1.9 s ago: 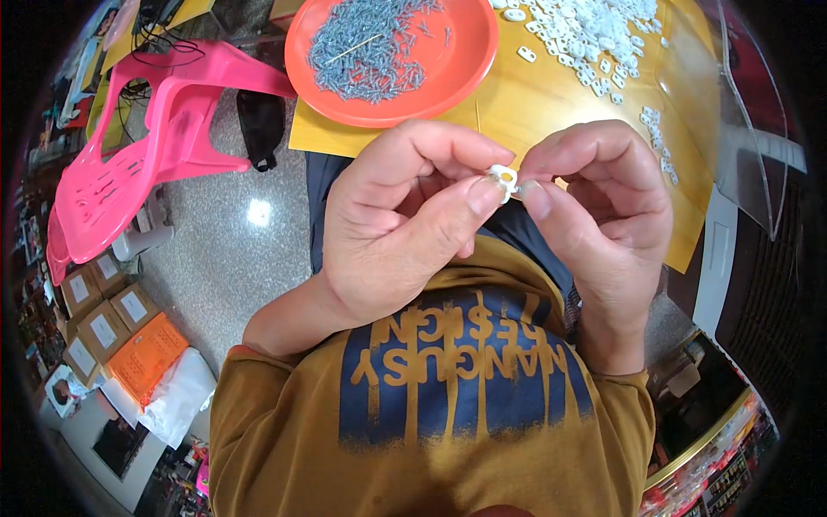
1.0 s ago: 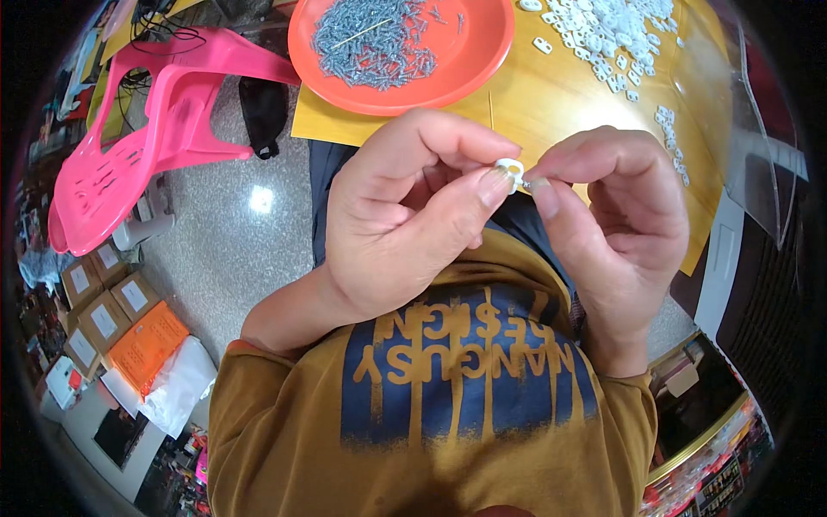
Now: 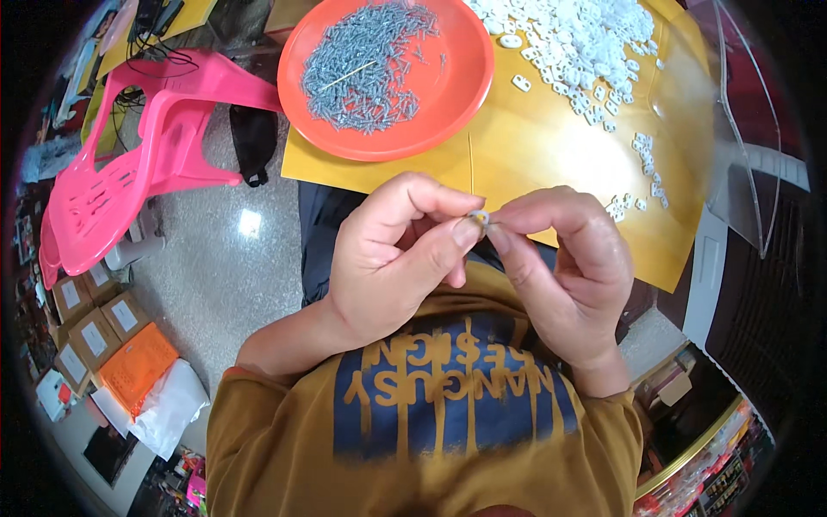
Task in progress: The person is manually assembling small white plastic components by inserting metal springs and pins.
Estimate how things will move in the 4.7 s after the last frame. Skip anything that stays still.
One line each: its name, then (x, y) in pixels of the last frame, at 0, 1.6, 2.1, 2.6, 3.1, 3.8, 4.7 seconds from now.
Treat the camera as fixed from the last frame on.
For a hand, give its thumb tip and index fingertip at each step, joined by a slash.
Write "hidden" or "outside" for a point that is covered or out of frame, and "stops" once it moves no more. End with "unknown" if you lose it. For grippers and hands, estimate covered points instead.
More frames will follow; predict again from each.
white two-hole cord lock insert: (478, 222) (412, 173) (518, 196) (514, 209) (511, 221) (511, 228) (516, 226)
small metal spring: (490, 225) (429, 176) (539, 203) (533, 213) (527, 222) (523, 229) hidden
white oval cord lock shell: hidden hidden (565, 195) (551, 213) (548, 221) (538, 227) (530, 226)
left hand: (466, 231)/(471, 208) (402, 175)/(405, 160) (500, 197)/(522, 166) unknown
right hand: (505, 237)/(516, 222) (523, 37)/(519, 28) (598, 192)/(558, 141) (578, 223)/(555, 179) (574, 217)/(542, 199) (553, 222)/(536, 194) (544, 228)/(541, 195)

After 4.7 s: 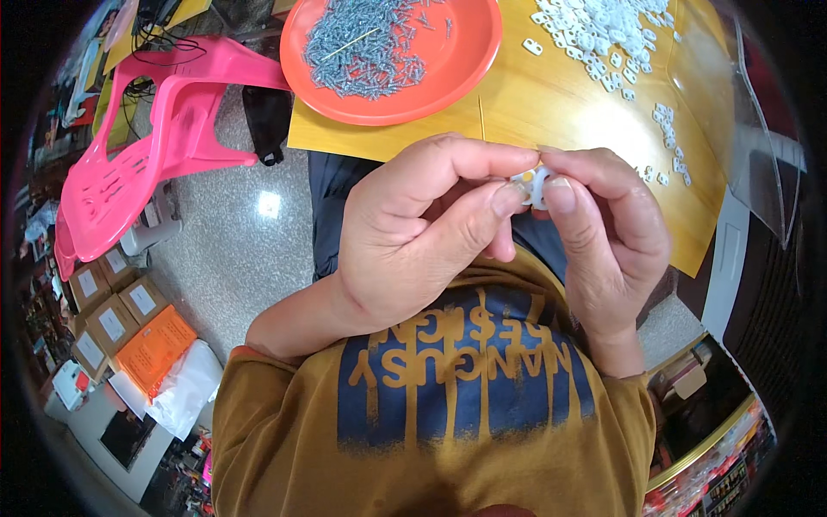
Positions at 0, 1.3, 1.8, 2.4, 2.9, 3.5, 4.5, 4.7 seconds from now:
white two-hole cord lock insert: (523, 186) (520, 202) (521, 207) (520, 194) (520, 197) (531, 196) (542, 222) (546, 228)
white oval cord lock shell: (540, 187) (559, 190) (564, 181) (558, 188) (555, 191) (551, 191) (556, 209) (558, 214)
left hand: (504, 198)/(525, 160) (502, 212)/(523, 179) (496, 218)/(527, 186) (507, 192)/(507, 186) (503, 185)/(501, 189) (511, 186)/(517, 190) (518, 231)/(539, 175) (522, 236)/(540, 179)
right hand: (555, 189)/(551, 154) (571, 208)/(569, 170) (582, 192)/(575, 157) (578, 198)/(569, 163) (567, 208)/(571, 167) (564, 209)/(565, 176) (544, 253)/(560, 184) (537, 258)/(559, 187)

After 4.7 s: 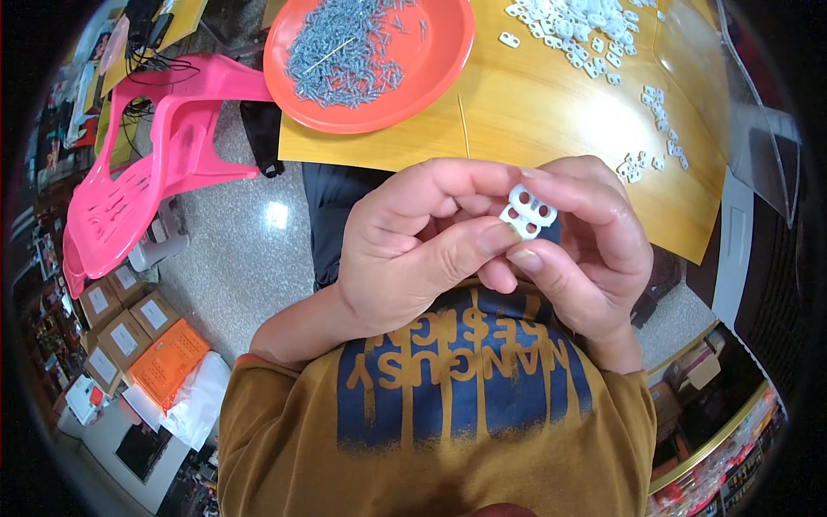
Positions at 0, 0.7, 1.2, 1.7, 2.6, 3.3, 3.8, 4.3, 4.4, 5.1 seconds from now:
white two-hole cord lock insert: (521, 221) (527, 237) (536, 244) (547, 238) hidden hidden hidden hidden hidden hidden
white oval cord lock shell: (532, 206) (535, 223) (543, 231) (552, 225) hidden hidden hidden hidden hidden hidden
white two-hole cord lock insert: (642, 159) (642, 159) (642, 159) (642, 159) (642, 159) (642, 159) (677, 148) (639, 144) (631, 144) (568, 143)
left hand: (495, 231)/(512, 171) (503, 252)/(511, 201) (514, 259)/(518, 215) (528, 250)/(531, 217) (502, 188)/(511, 177) unknown
right hand: (515, 253)/(530, 178) (519, 259)/(531, 192) (546, 259)/(539, 204) (564, 256)/(550, 201) (519, 193)/(531, 165) (640, 218)/(661, 204) (674, 207)/(680, 193) (672, 208)/(676, 194) (672, 207)/(676, 192) (596, 56)/(589, 29)

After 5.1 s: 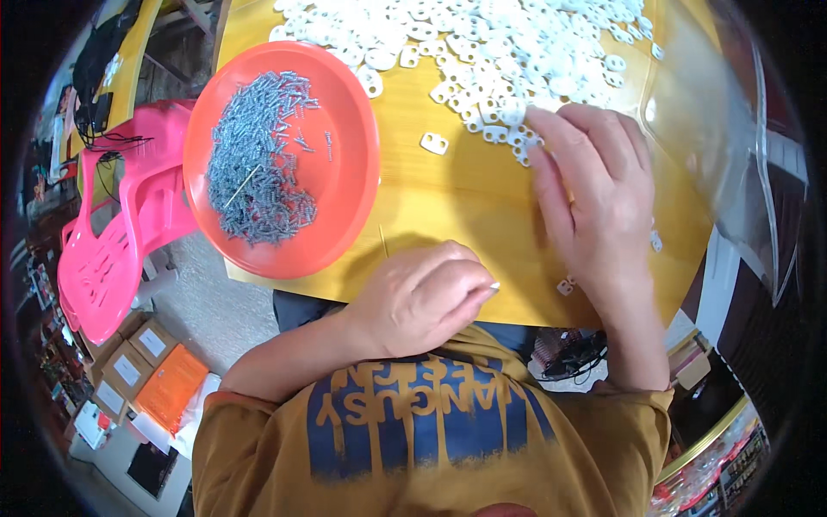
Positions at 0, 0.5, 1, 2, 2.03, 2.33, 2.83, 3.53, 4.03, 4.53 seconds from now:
white two-hole cord lock insert: (495, 286) (504, 308) (509, 321) hidden hidden hidden (255, 348) (316, 408) (336, 405) (353, 402)
small metal spring: hidden hidden hidden hidden hidden hidden (283, 327) (322, 421) (333, 419) (345, 422)
left hand: (481, 291)/(483, 281) (478, 317)/(488, 300) (476, 327)/(485, 312) (448, 359)/(441, 353) (445, 359)/(438, 353) (395, 347)/(387, 343) (234, 379)/(229, 351) (292, 432)/(284, 413) (315, 427)/(305, 418) (326, 416)/(317, 410)
right hand: (554, 150)/(546, 116) (518, 122)/(504, 97) (360, 159)/(340, 147) (362, 168)/(366, 163) (359, 165)/(362, 160) (344, 149)/(340, 150) (283, 338)/(277, 303) (331, 430)/(336, 421) (356, 424)/(348, 443) (363, 428)/(361, 443)

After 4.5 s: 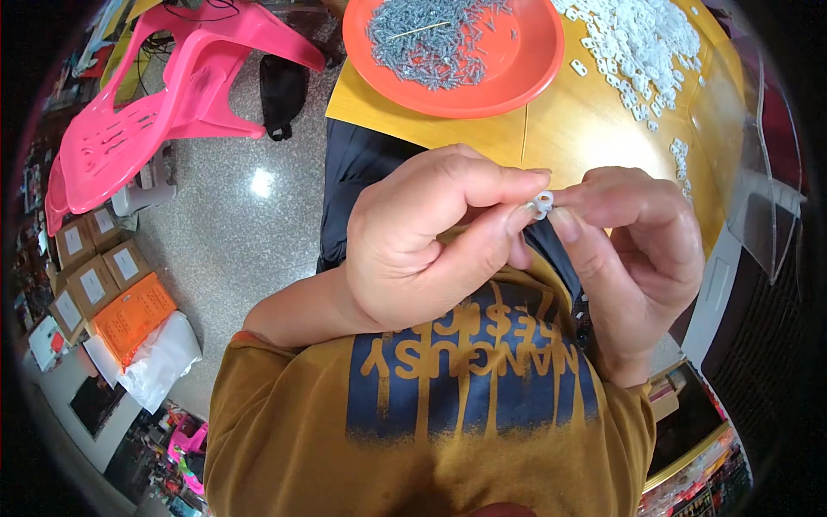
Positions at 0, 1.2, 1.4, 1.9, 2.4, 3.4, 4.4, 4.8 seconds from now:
white two-hole cord lock insert: (541, 204) (549, 179) (549, 180) (537, 173) (541, 158) (628, 167) (619, 192) (617, 191)
small metal spring: (553, 207) (557, 184) (559, 186) (547, 179) (552, 164) (640, 174) hidden hidden
white oval cord lock shell: hidden hidden hidden hidden hidden (649, 176) (636, 195) (629, 192)
left hand: (506, 217)/(534, 179) (541, 176)/(545, 164) (541, 181)/(548, 167) (526, 174)/(536, 161) (528, 157)/(537, 146) (611, 165)/(624, 140) (594, 199)/(614, 165) (605, 206)/(620, 172)
right hand: (563, 224)/(590, 214) (635, 228)/(643, 219) (635, 222)/(643, 211) (637, 125)/(645, 110) (635, 79)/(638, 66) (666, 185)/(645, 148) (634, 212)/(642, 168) (627, 215)/(640, 178)

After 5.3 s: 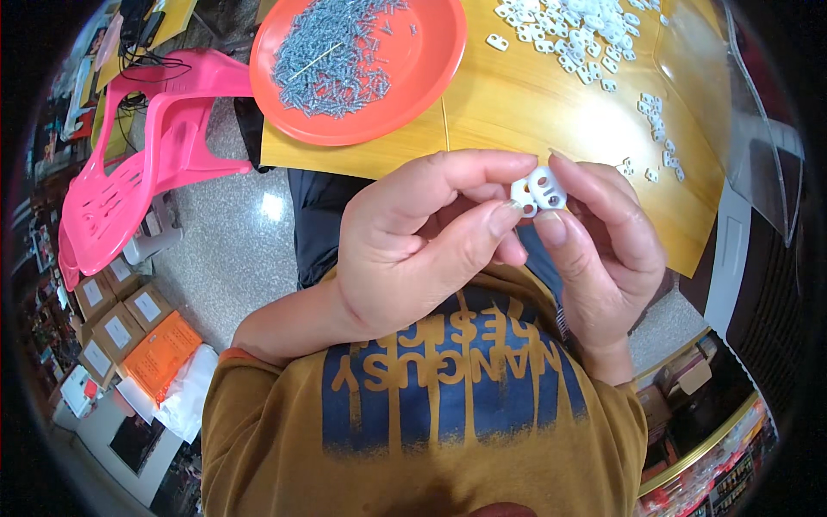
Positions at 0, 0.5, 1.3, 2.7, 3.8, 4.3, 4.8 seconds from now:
white two-hole cord lock insert: (525, 198) (511, 210) (518, 209) (500, 232) (492, 206) (501, 210) (503, 206)
small metal spring: hidden hidden hidden (509, 222) (505, 198) (521, 208) (521, 205)
white oval cord lock shell: (547, 189) (527, 197) (528, 183) (516, 197) (542, 192) stops
left hand: (504, 218)/(523, 167) (497, 224)/(510, 180) (490, 224)/(518, 202) (486, 241)/(495, 240) (484, 220)/(499, 172) (486, 226)/(498, 183) (492, 223)/(498, 183)
right hand: (539, 225)/(555, 161) (535, 228)/(536, 189) (546, 214)/(541, 172) (539, 225)/(529, 185) (564, 222)/(550, 176) (567, 218)/(550, 177) (551, 222)/(555, 172)

